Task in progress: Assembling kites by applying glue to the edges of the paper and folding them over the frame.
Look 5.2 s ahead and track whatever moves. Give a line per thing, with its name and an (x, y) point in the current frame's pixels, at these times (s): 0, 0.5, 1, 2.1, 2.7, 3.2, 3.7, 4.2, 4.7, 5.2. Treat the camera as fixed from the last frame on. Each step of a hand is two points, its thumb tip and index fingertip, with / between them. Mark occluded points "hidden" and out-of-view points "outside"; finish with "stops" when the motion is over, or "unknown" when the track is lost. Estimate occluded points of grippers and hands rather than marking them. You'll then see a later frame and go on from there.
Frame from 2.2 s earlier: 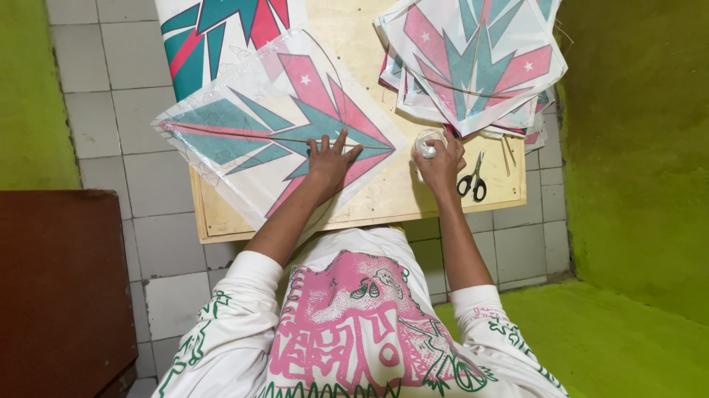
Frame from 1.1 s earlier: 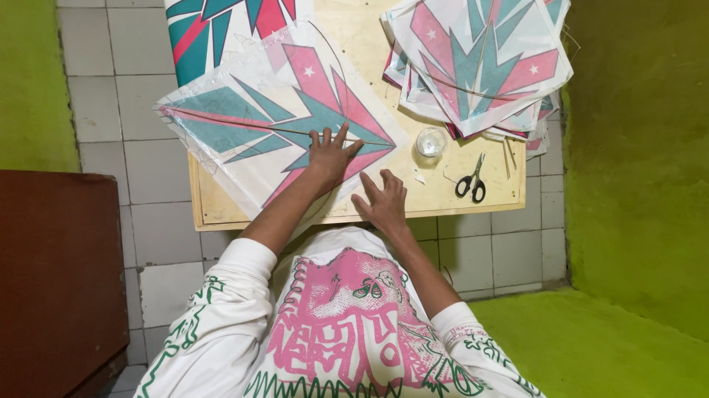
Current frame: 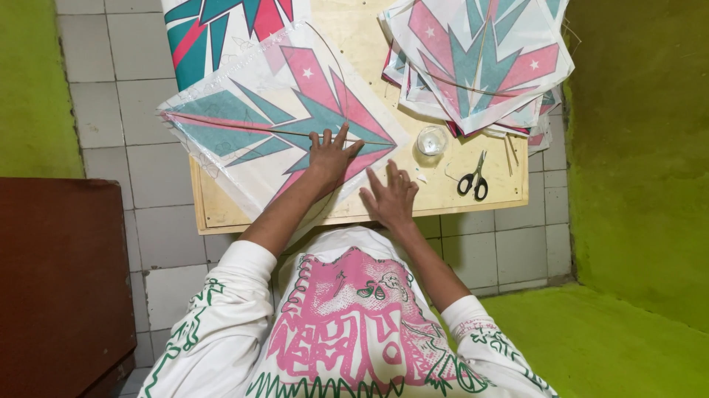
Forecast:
right hand: (362, 188)/(368, 170) (357, 195)/(361, 175) (369, 187)/(373, 167) (370, 184)/(371, 164) (374, 184)/(376, 167) (377, 184)/(375, 169) (408, 161)/(416, 146) (413, 151)/(427, 153) (412, 153)/(432, 149) (375, 181)/(384, 158)

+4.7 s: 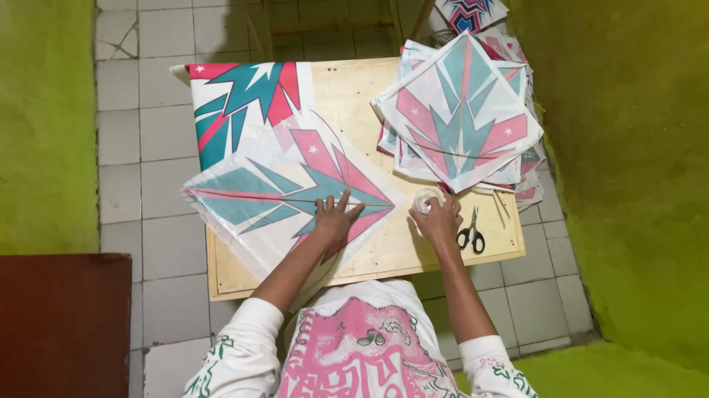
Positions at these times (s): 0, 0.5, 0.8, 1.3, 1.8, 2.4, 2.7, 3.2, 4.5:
left hand: (337, 233)/(363, 206) (340, 231)/(363, 204) (337, 230)/(363, 204) (336, 228)/(364, 204) (338, 230)/(366, 205) (337, 238)/(365, 204) (342, 222)/(363, 204) (350, 220)/(368, 205) (358, 216)/(374, 205)
right hand: (409, 209)/(427, 204) (377, 237)/(384, 215) (373, 237)/(381, 219) (373, 236)/(379, 221) (369, 248)/(371, 232) (376, 237)/(378, 223) (386, 224)/(390, 208) (415, 207)/(423, 208) (379, 226)/(386, 212)

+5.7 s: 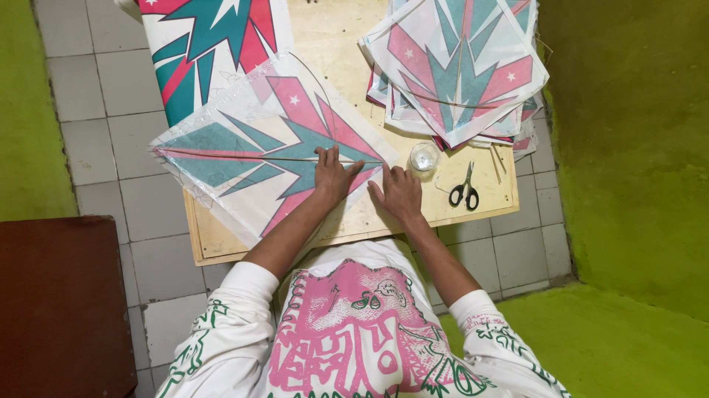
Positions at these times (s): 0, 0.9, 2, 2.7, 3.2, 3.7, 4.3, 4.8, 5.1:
pink and teal paper kite: (273, 158) (273, 158) (273, 158) (273, 157) (273, 156) (281, 145) (279, 126) (274, 122) (270, 124)
left hand: (347, 177)/(364, 165) (349, 175)/(366, 164) (348, 177)/(366, 166) (345, 181)/(364, 164) (330, 192)/(332, 166) (318, 197)/(323, 189) (285, 186)/(289, 177) (309, 173)/(310, 171) (299, 177)/(301, 175)
right hand: (372, 181)/(384, 165) (368, 186)/(376, 175) (367, 192)/(373, 175) (350, 218)/(353, 198) (382, 175)/(385, 156) (419, 163)/(425, 147) (411, 169)/(422, 163) (414, 167)/(424, 168) (404, 172)/(410, 167)

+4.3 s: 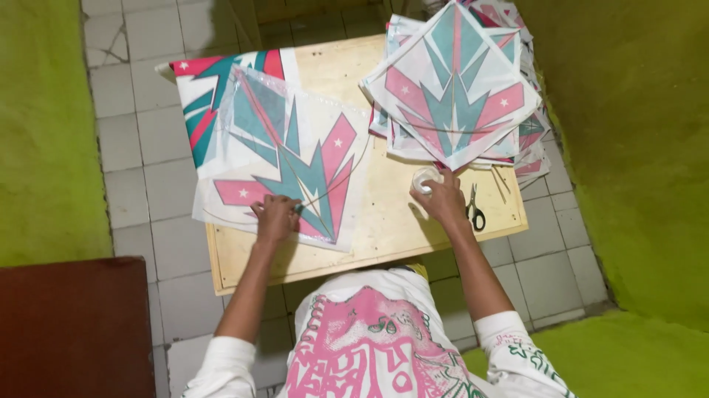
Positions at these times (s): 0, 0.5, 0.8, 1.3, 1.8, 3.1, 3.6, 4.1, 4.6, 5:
pink and teal paper kite: (288, 161) (284, 158) (280, 160) (273, 158) (274, 162) (270, 160) (272, 160) (269, 159) (272, 156) (272, 153)
small clear glue jar: (427, 182) (428, 183) (415, 187) (412, 189) (409, 190) (409, 190) (409, 190) (409, 190) (396, 200) (400, 195)
left hand: (295, 216)/(299, 208) (317, 203)/(318, 201) (308, 207)/(309, 205) (306, 214)/(305, 212) (304, 243)/(302, 232) (305, 240)/(298, 212) (306, 241)/(297, 208) (303, 242)/(296, 203) stops
right hand: (411, 192)/(423, 187) (416, 191)/(426, 192) (406, 196)/(412, 192) (406, 200)/(410, 190) (341, 238)/(343, 218) (309, 260)/(305, 242) (308, 255)/(307, 235) (380, 206)/(394, 188) (388, 211)/(396, 198) (390, 205)/(400, 201)

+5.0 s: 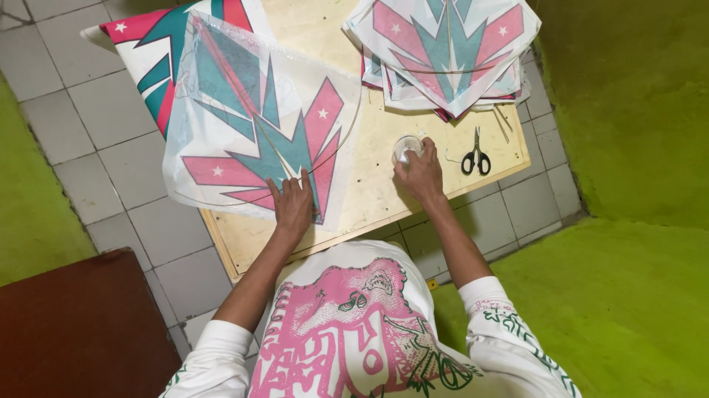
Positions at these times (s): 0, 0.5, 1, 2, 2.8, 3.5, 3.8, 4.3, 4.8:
small clear glue jar: (408, 150) (408, 151) (408, 151) (408, 151) (408, 151) (408, 151) (408, 151) (408, 154) (380, 170)
right hand: (400, 164)/(409, 156) (385, 170)/(407, 154) (327, 238)/(320, 215) (324, 243)/(320, 217) (327, 238)/(324, 216) (326, 237)/(320, 216) (329, 226)/(323, 206) (397, 160)/(417, 147) (367, 181)/(377, 174)

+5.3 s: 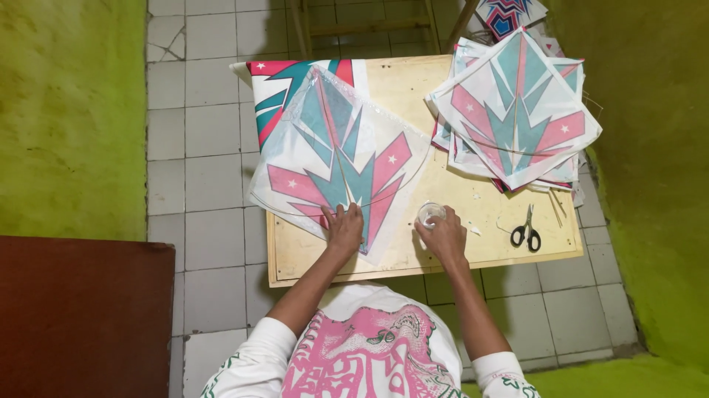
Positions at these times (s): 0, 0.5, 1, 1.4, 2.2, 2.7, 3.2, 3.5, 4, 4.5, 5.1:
right hand: (414, 222)/(428, 225) (408, 232)/(419, 219) (374, 254)/(375, 233) (371, 260)/(369, 241) (374, 255)/(374, 240) (367, 266)/(367, 248) (381, 244)/(382, 229) (377, 249)/(379, 232) (430, 220)/(443, 214) (425, 219)/(434, 221) (427, 221)/(442, 216)

